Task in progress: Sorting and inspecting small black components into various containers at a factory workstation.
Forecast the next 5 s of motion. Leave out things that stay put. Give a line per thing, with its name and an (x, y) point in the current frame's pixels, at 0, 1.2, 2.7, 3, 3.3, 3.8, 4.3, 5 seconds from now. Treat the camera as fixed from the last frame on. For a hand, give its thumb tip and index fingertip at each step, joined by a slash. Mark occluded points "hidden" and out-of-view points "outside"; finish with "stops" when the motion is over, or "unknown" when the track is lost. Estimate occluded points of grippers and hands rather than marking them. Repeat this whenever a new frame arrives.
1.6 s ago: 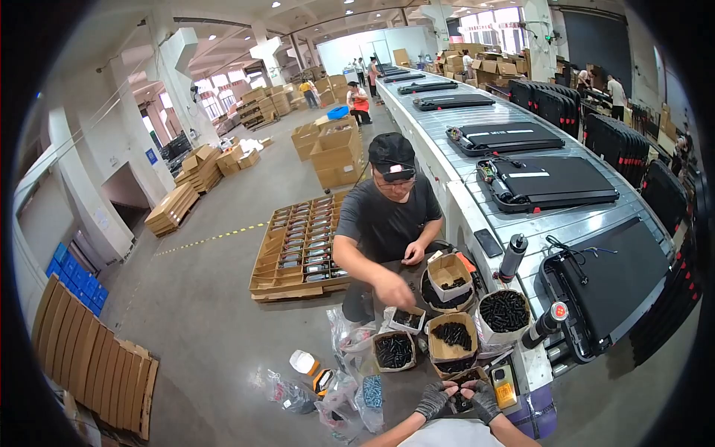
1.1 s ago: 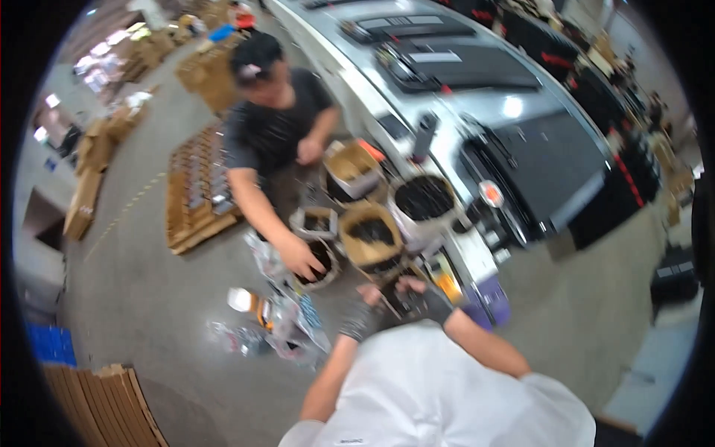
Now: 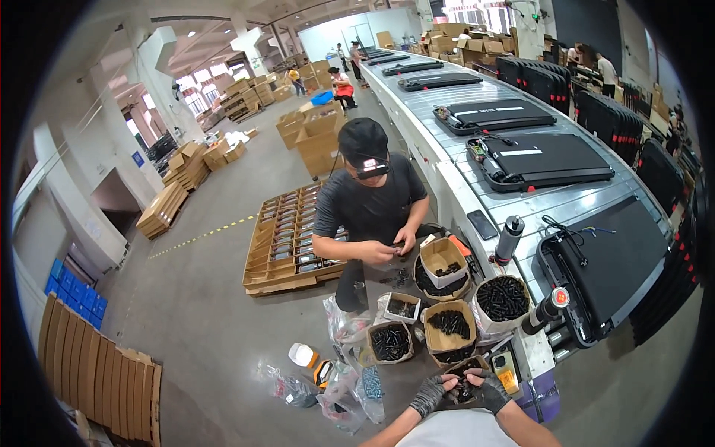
bunch of black bolts: (456, 387) (459, 384) (439, 389) (445, 386) (447, 384) stops
left hand: (454, 379)/(456, 378) (456, 377)/(459, 373) (439, 387)/(442, 385) (444, 384)/(447, 382) (445, 381)/(447, 377) stops
right hand: (469, 377)/(466, 373) (472, 381)/(473, 376) (468, 381)/(467, 379) (480, 375)/(474, 373) (481, 376)/(473, 371) (481, 380)/(470, 372) (481, 379)/(474, 374) (486, 376)/(474, 367)

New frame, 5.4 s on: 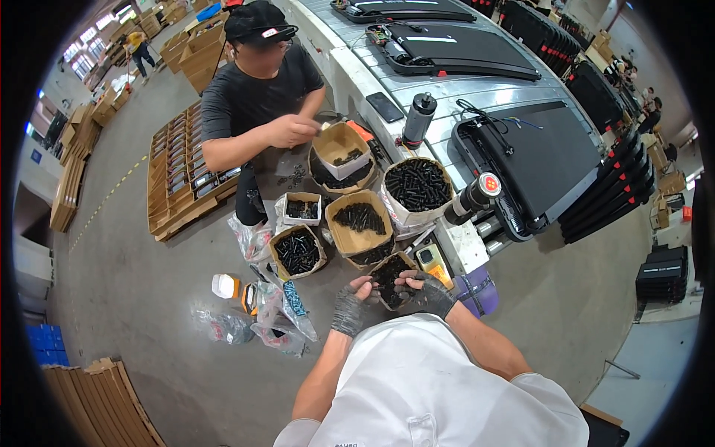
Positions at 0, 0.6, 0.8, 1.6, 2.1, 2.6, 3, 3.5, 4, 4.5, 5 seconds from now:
bunch of black bolts: (372, 286) (376, 285) (379, 285) (386, 280) (382, 282) (385, 285) (385, 286) (391, 279) (381, 280) (387, 281) (384, 272)
left hand: (368, 284)/(370, 278) (371, 284)/(373, 277) (374, 283)/(375, 276) (381, 277)/(384, 273) (376, 280)/(381, 277) (379, 282)/(384, 281) (383, 283)/(389, 281) (385, 275)/(390, 272) (382, 278)/(384, 270) (389, 288)/(387, 275) (387, 277)/(382, 269)
right hand: (411, 279)/(402, 275) (406, 279)/(402, 280) (402, 281)/(399, 282) (392, 288)/(390, 278) (415, 270)/(401, 262) (407, 273)/(400, 269) (397, 276)/(393, 271) (393, 275)/(393, 272) (390, 273)/(393, 273) stops

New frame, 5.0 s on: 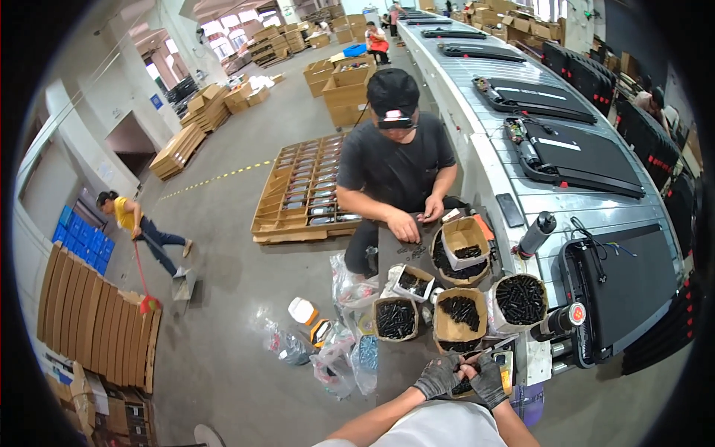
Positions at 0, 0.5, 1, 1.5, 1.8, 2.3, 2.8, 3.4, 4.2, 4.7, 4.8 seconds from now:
bunch of black bolts: hidden hidden hidden hidden hidden hidden hidden hidden (431, 358) (450, 379) (446, 369)
left hand: (463, 369)/(462, 361) (466, 369)/(462, 361) (466, 371)/(468, 363) (455, 342)/(460, 338) (456, 327)/(461, 325) (449, 311)/(454, 303) (390, 335)/(391, 324) (406, 330)/(403, 325) (434, 354)/(434, 353) (449, 371)/(449, 365) (447, 368)/(448, 361)
right hand: (464, 367)/(468, 364) (477, 358)/(472, 360) (475, 364)/(458, 369) (474, 360)/(461, 362) (479, 368)/(470, 368) (480, 369)/(471, 369) (485, 370)/(476, 367) (479, 374)/(471, 371) (462, 371)/(455, 371) (458, 379)/(455, 376) (462, 379)/(459, 376)

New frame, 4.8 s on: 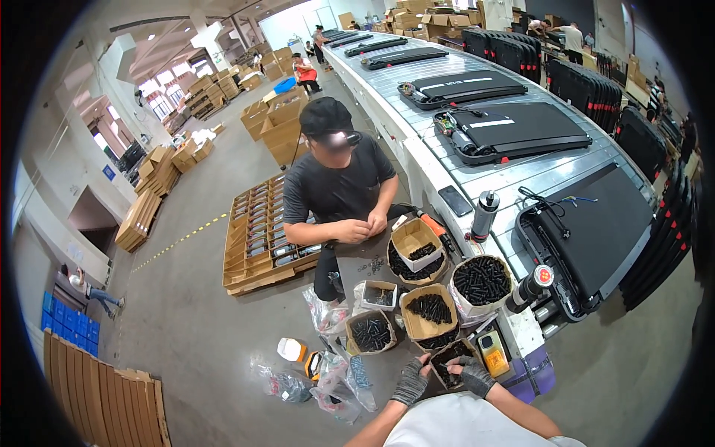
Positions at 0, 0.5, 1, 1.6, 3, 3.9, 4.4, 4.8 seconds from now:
bunch of black bolts: (431, 364) (442, 371) (444, 371) (444, 363) (439, 366) (433, 365) (446, 362) (445, 362)
left hand: (431, 364)/(431, 356) (441, 368)/(443, 362) (443, 368)/(444, 361) (441, 360)/(441, 356) (436, 360)/(438, 356) (428, 359)/(430, 354) (443, 361)/(446, 358) (442, 360)/(447, 358)
right hand: (450, 369)/(447, 367) (448, 372)/(446, 371) (448, 368)/(449, 366) (451, 361)/(451, 359) (476, 348)/(469, 351) (466, 354)/(459, 349) (460, 354)/(455, 352) (458, 356)/(455, 352)

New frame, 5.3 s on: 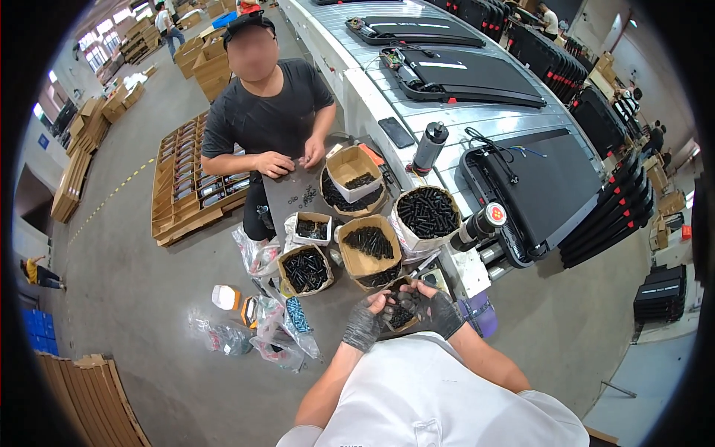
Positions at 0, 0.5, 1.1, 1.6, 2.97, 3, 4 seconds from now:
bunch of black bolts: (388, 299) (382, 298) (383, 300) (319, 276) (510, 232) (500, 239) hidden
left hand: (383, 298)/(389, 295) (376, 295)/(381, 292) (376, 295)/(381, 291) (314, 274)/(319, 268) (506, 223)/(514, 221) (495, 232)/(502, 230) (403, 292)/(416, 292)
right hand: (422, 284)/(414, 287) (417, 289)/(408, 282) (413, 292)/(408, 289) (413, 296)/(406, 296) (425, 302)/(420, 298) (429, 301)/(423, 297) (425, 294)/(419, 293)

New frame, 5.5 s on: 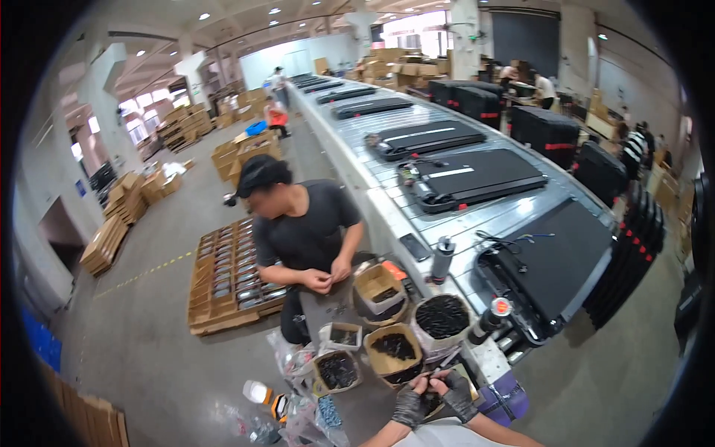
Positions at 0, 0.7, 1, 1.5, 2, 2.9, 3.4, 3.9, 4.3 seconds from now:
bunch of black bolts: (428, 382) (418, 386) (422, 384) (409, 387) (405, 391) (417, 393) stops
left hand: (422, 380)/(427, 376) (418, 382)/(424, 378) (418, 381)/(423, 376) (403, 384)/(409, 384) (399, 387)/(404, 384) (412, 391)/(417, 388) (412, 389)/(419, 386) (412, 390)/(420, 388) (414, 387)/(426, 385)
right hand: (430, 382)/(432, 379) (423, 385)/(429, 382) (427, 383)/(432, 379) (447, 380)/(436, 376) (437, 383)/(427, 374) (442, 374)/(437, 369) (431, 379)/(426, 380) (425, 384)/(425, 382) (422, 389)/(421, 384)

